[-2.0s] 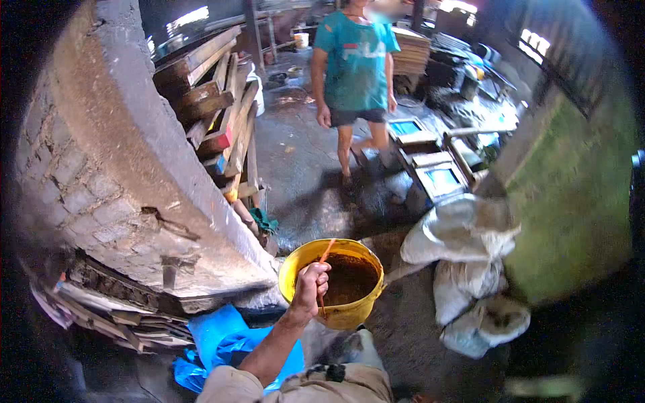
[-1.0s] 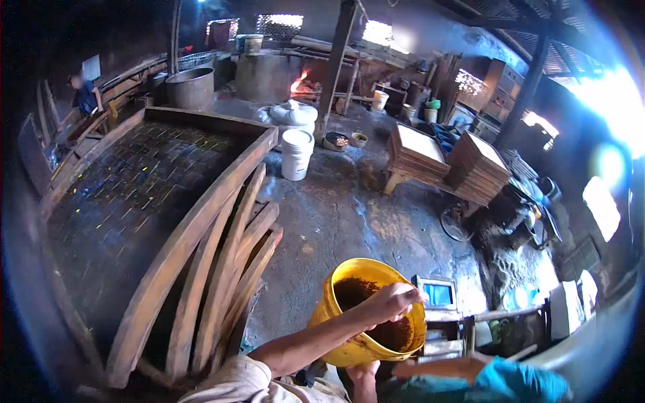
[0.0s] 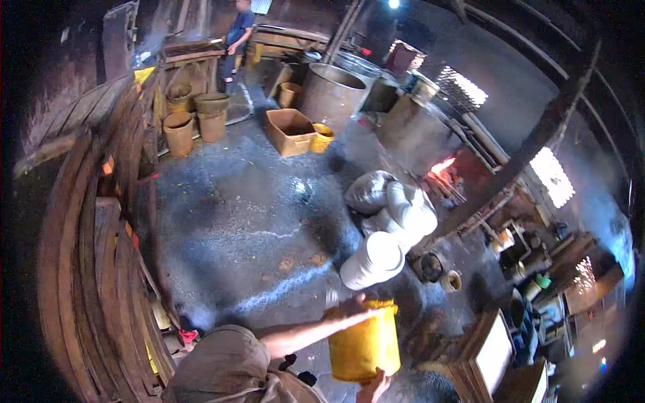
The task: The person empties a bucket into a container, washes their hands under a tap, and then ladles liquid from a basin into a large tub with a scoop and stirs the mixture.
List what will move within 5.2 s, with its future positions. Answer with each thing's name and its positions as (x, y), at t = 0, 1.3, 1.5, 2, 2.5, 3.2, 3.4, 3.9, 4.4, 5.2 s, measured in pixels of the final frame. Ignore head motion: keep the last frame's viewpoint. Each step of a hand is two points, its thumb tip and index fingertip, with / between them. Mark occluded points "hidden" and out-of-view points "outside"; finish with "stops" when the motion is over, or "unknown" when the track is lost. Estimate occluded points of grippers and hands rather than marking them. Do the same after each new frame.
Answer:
yellow bucket with orange handle: (364, 342) (351, 128) (358, 101) (325, 73) (342, 44) (334, 64) (324, 80) stops
left hand: (378, 313)/(368, 302) (338, 121)/(340, 126) (341, 95)/(344, 100) (320, 71)/(324, 70) (271, 59)/(270, 59) (287, 46)/(286, 48) (292, 53)/(293, 56) (325, 71)/(326, 73) (330, 81)/(331, 81) (325, 74)/(326, 74)
right hand: (380, 369)/(384, 364) (366, 119)/(367, 123) (368, 98)/(369, 102) (331, 77)/(327, 77) (338, 48)/(340, 50) (331, 65)/(332, 65) (325, 78)/(326, 79) (330, 72)/(329, 71) (330, 59)/(329, 59) (330, 70)/(329, 70)

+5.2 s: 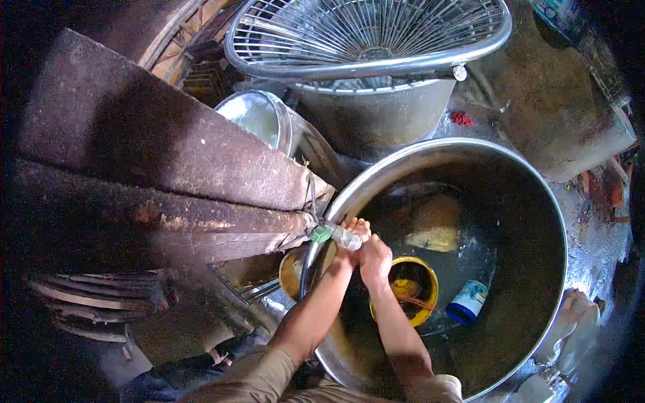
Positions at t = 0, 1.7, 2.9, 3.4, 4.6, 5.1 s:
left hand: (347, 221)/(354, 221) (247, 387)/(264, 386) (146, 258)/(150, 258) (144, 179)/(148, 173) (184, 38)/(189, 37) (236, 8)/(239, 9)
right hand: (371, 241)/(361, 240) (97, 348)/(78, 326) (131, 277)/(131, 272) (124, 179)/(129, 176) (212, 54)/(214, 53) (276, 9)/(277, 11)

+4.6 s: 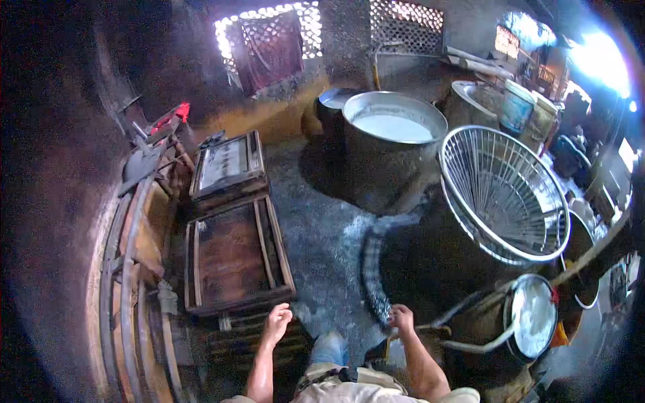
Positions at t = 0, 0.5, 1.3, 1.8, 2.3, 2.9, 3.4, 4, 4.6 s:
metal scoop with wooden handle: hidden hidden hidden (320, 82) (328, 98) (339, 99) (362, 111) (339, 108) (347, 84)
left hand: (289, 312)/(288, 305) (284, 224)/(281, 225) (282, 160)/(282, 163) (283, 134)/(284, 139) (278, 117)/(279, 120) (296, 89)/(296, 92) (282, 103)/(280, 108) (283, 99)/(280, 104) (291, 104)/(292, 107)
right hand: (394, 310)/(391, 307) (375, 216)/(375, 217) (324, 119)/(324, 119) (317, 84)/(316, 83) (318, 101)/(317, 100) (333, 106)/(334, 108) (365, 112)/(362, 118) (329, 112)/(330, 112) (339, 87)/(340, 89)

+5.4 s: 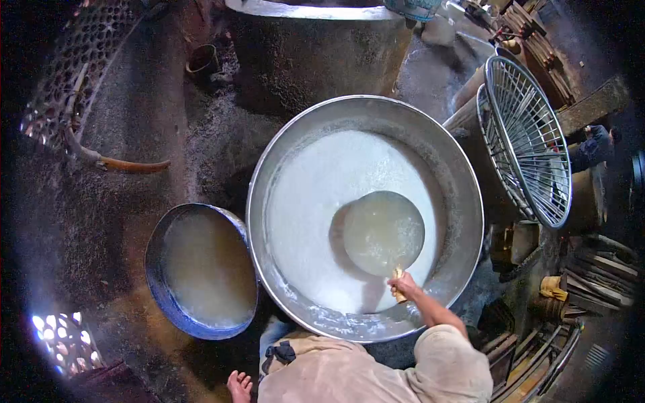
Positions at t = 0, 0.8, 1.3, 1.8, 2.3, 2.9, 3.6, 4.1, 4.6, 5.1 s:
metal scoop with wooden handle: (383, 234) (231, 235) (210, 241) (216, 272) (189, 277) (354, 239) (345, 247) (184, 223) (222, 271) (196, 279)
left hand: (233, 375)/(235, 373) (241, 380)/(244, 377) outside outside (231, 393)/(236, 389) (236, 374)/(238, 370) (217, 365)/(218, 363) (226, 386)/(229, 383) outside outside
right hand: (388, 283)/(392, 281) (243, 304)/(247, 303) (238, 247)/(241, 242) (242, 297)/(247, 301) (229, 312)/(233, 312) (380, 289)/(384, 290) (321, 285)/(323, 287) (222, 272)/(225, 268) (247, 289)/(252, 290) (229, 314)/(234, 313)

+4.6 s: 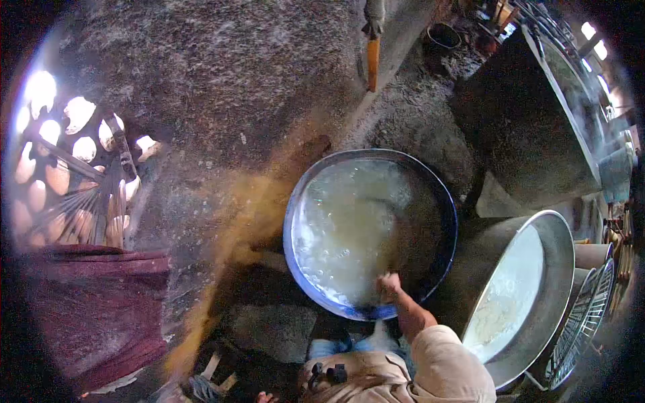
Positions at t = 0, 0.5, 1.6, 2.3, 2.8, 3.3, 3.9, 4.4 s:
metal scoop with wooden handle: (369, 240) (382, 245) (496, 318) (506, 260) (387, 228) (429, 251) (497, 288) (505, 319)
left hand: (265, 396)/(265, 391) (275, 384)/(274, 379) (348, 370)/(340, 363) (308, 362)/(306, 356) (263, 395)/(264, 391) unknown
right hand: (380, 275)/(383, 279) (385, 302)/(391, 305) (469, 345)/(470, 346) (471, 321)/(470, 322) (403, 265)/(412, 264) unknown

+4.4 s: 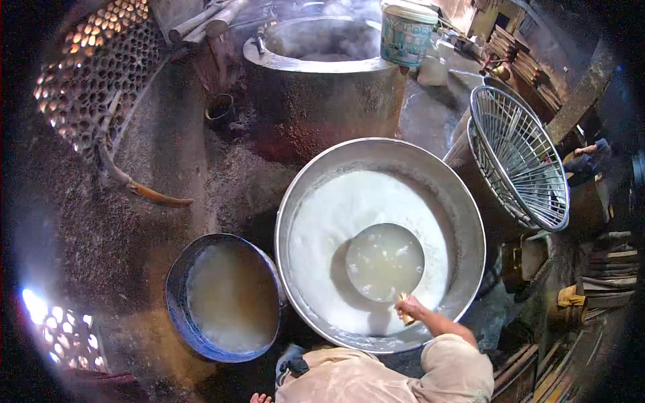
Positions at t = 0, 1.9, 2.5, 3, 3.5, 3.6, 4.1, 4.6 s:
metal scoop with wooden handle: (385, 263) (226, 311) (264, 276) (374, 262) (386, 267) (391, 266) (413, 211) (315, 242)
left hand: (254, 397)/(255, 394) outside (247, 400)/(252, 398) (260, 396)/(262, 395) (247, 385)/(246, 385) (249, 382)/(249, 382) (258, 376)/(260, 374) (255, 391)/(257, 389)
right hand: (394, 306)/(397, 304) (251, 340)/(255, 340) (316, 316)/(319, 313) (396, 305)/(398, 303) (391, 306)/(393, 306) (400, 304)/(402, 303) (443, 248)/(450, 239) (342, 253)/(342, 240)

